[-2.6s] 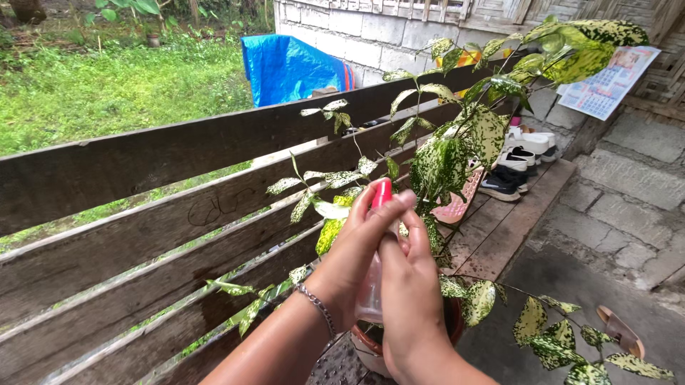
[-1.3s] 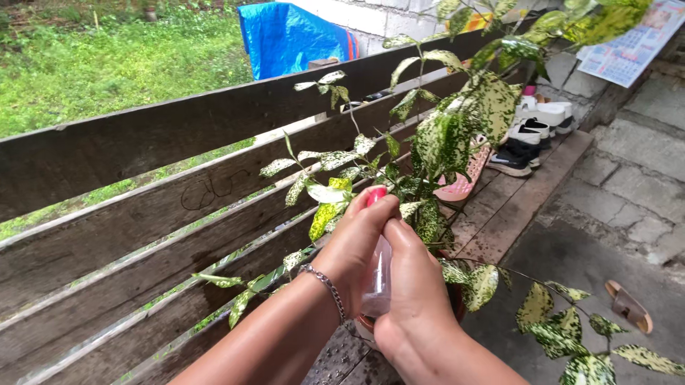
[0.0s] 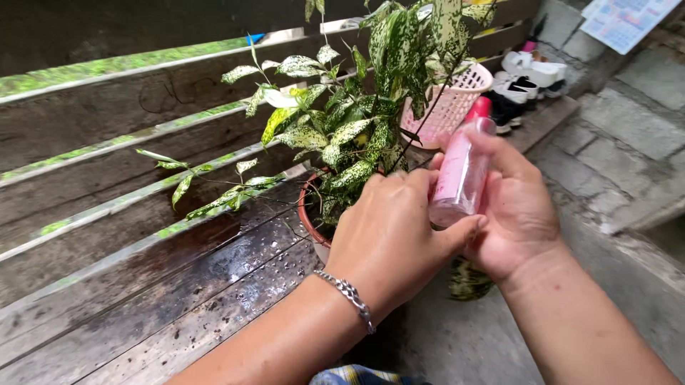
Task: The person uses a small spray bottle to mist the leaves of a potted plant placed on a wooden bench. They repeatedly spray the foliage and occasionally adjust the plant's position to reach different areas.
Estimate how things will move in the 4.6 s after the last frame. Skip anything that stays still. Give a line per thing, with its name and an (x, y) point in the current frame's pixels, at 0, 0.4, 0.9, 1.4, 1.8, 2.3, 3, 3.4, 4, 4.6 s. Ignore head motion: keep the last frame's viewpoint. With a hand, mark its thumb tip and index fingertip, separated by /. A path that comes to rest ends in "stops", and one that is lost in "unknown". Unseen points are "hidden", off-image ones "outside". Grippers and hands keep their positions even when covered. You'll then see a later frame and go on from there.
clear spray bottle with red nozzle: (462, 166) (550, 175) (485, 192) (447, 148) (471, 146) (492, 92) (429, 115) (430, 82) (296, 106) (322, 120)
left hand: (480, 227)/(432, 194) (555, 251)/(511, 209) (363, 215)/(373, 214) (363, 168)/(371, 165) (450, 131)/(442, 131) (495, 125)/(472, 131) (450, 115)/(427, 134) (423, 47)/(443, 101) (306, 31)/(275, 27) (342, 52)/(341, 64)
right hand: (481, 131)/(450, 142) (547, 155)/(586, 88) (478, 203)/(469, 151) (427, 149)/(435, 116) (445, 137)/(446, 86) (526, 45)/(497, 48) (474, 103)/(464, 100) (470, 27)/(409, 86) (312, 55)/(281, 85) (328, 58)/(328, 66)

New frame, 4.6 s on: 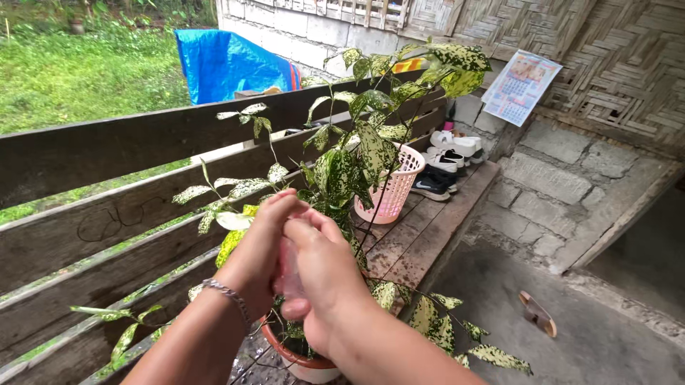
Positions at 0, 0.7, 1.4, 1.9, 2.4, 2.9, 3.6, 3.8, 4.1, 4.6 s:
clear spray bottle with red nozzle: (289, 262) (278, 270) (274, 276) (272, 279) (272, 289) (292, 284) (281, 283) (278, 286) (270, 304) (256, 291)
left hand: (298, 199)/(298, 202) (281, 204)/(283, 201) (295, 223)/(287, 207) (294, 237)/(294, 210) (293, 235)/(286, 212) (317, 237)/(314, 214) (290, 239)/(256, 204) (289, 244)/(261, 209) (279, 248)/(243, 232) (266, 256)/(221, 224)
right hand: (288, 216)/(288, 216) (282, 233)/(281, 218) (278, 235)/(276, 223) (277, 251)/(290, 231) (282, 248)/(283, 232) (307, 251)/(311, 237) (288, 258)/(271, 256) (285, 261)/(264, 268) (275, 274)/(259, 288) (275, 272)/(251, 296)

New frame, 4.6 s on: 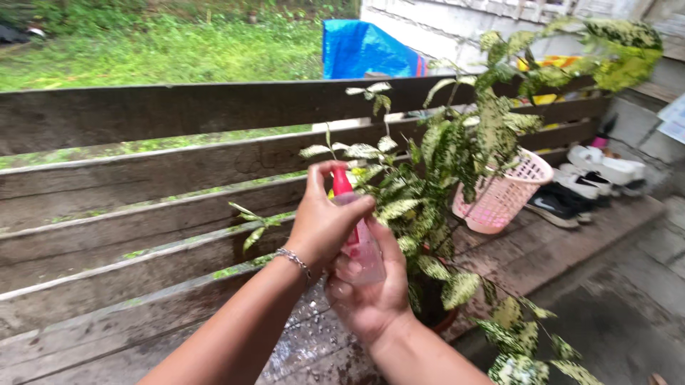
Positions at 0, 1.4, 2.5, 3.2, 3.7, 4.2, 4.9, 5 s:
clear spray bottle with red nozzle: (356, 232) (382, 250) (411, 234) (389, 231) (406, 217) (398, 229) (486, 221) (501, 225)
left hand: (372, 205)/(342, 171) (399, 200)/(393, 201) (390, 178)/(397, 189) (362, 170)/(368, 187) (367, 170)/(369, 187) (367, 179)/(377, 196) (492, 211)/(476, 205) (504, 218)/(488, 217)
right hand: (375, 221)/(352, 233) (364, 223)/(390, 187) (388, 196)/(419, 176) (369, 199)/(382, 180) (407, 202)/(380, 204) (406, 200)/(374, 207) (471, 208)/(517, 170) (489, 212)/(526, 180)

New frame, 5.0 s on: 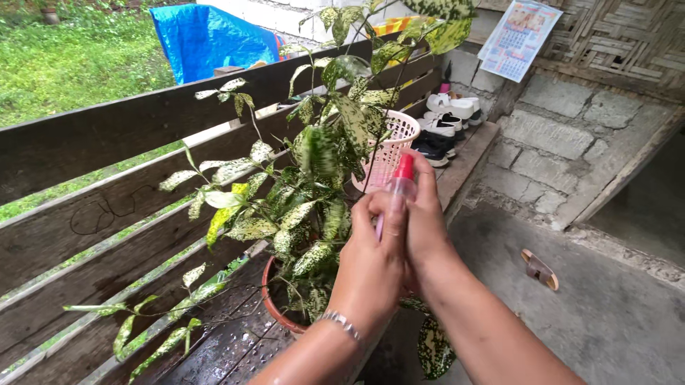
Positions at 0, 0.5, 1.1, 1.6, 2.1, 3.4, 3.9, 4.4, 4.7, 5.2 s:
clear spray bottle with red nozzle: (394, 205) (401, 215) (431, 211) (514, 256) (585, 270) (378, 274) (382, 276) (389, 275) (397, 273) (404, 267)
left hand: (394, 203)/(381, 199) (406, 207)/(385, 213) (400, 207)/(376, 192) (291, 255)/(309, 246) (323, 291)/(340, 284) (298, 282)/(309, 285) (287, 288)/(307, 269) (248, 329)/(254, 318) (255, 317)/(273, 298) (263, 325)/(281, 288)
right hand: (379, 195)/(403, 152) (397, 198)/(416, 175) (415, 192)/(448, 156) (508, 223)/(503, 235) (581, 250)/(555, 247) (364, 275)/(361, 230) (368, 273)/(370, 234) (374, 268)/(374, 233) (381, 263)/(383, 231) (390, 258)/(395, 226)

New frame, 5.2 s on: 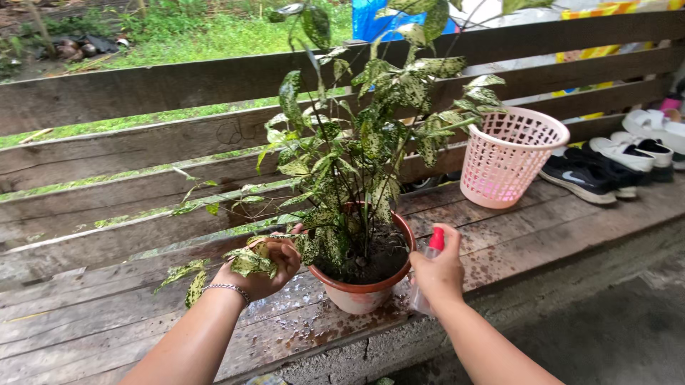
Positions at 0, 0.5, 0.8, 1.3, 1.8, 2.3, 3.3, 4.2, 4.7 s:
clear spray bottle with red nozzle: (427, 274) (435, 284) (416, 267) (479, 243) (457, 240) (431, 227) (387, 221) (406, 195) (413, 193)
left hand: (270, 250)/(297, 231) (280, 240)/(297, 227) (349, 259)/(367, 258) (501, 294)/(477, 263) (475, 266)/(460, 258) (446, 242)/(433, 246) (400, 228)/(388, 237) (416, 207)/(405, 216) (425, 206)/(410, 215)
right hand: (414, 257)/(437, 229) (419, 264)/(444, 239) (407, 240)/(431, 230) (452, 232)/(473, 205) (481, 195)/(440, 222) (435, 185)/(421, 218) (387, 177)/(386, 209) (413, 150)/(398, 187) (420, 150)/(406, 183)

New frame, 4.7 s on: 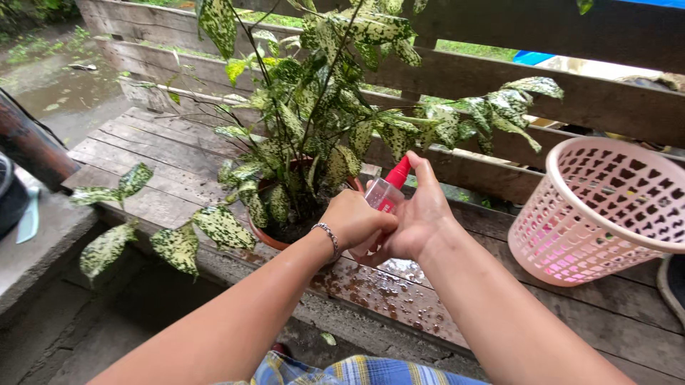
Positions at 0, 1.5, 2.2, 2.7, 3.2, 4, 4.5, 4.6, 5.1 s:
clear spray bottle with red nozzle: (381, 201) (428, 262) (405, 215) (415, 200) (413, 198) (427, 225) (434, 210) (418, 210) (313, 210)
left hand: (391, 224)/(376, 224) (385, 151)/(386, 160) (384, 168)/(383, 162) (378, 159)/(373, 162) (378, 165)/(372, 165) (389, 178)/(392, 182) (406, 194)/(417, 225) (404, 197)/(423, 236) (307, 218)/(315, 247)
right hand: (411, 154)/(369, 184) (411, 220)/(407, 241) (378, 205)/(408, 157) (403, 203)/(407, 152) (405, 202)/(410, 152) (412, 216)/(425, 175) (428, 188)/(481, 168) (409, 189)/(459, 164) (299, 189)/(331, 163)

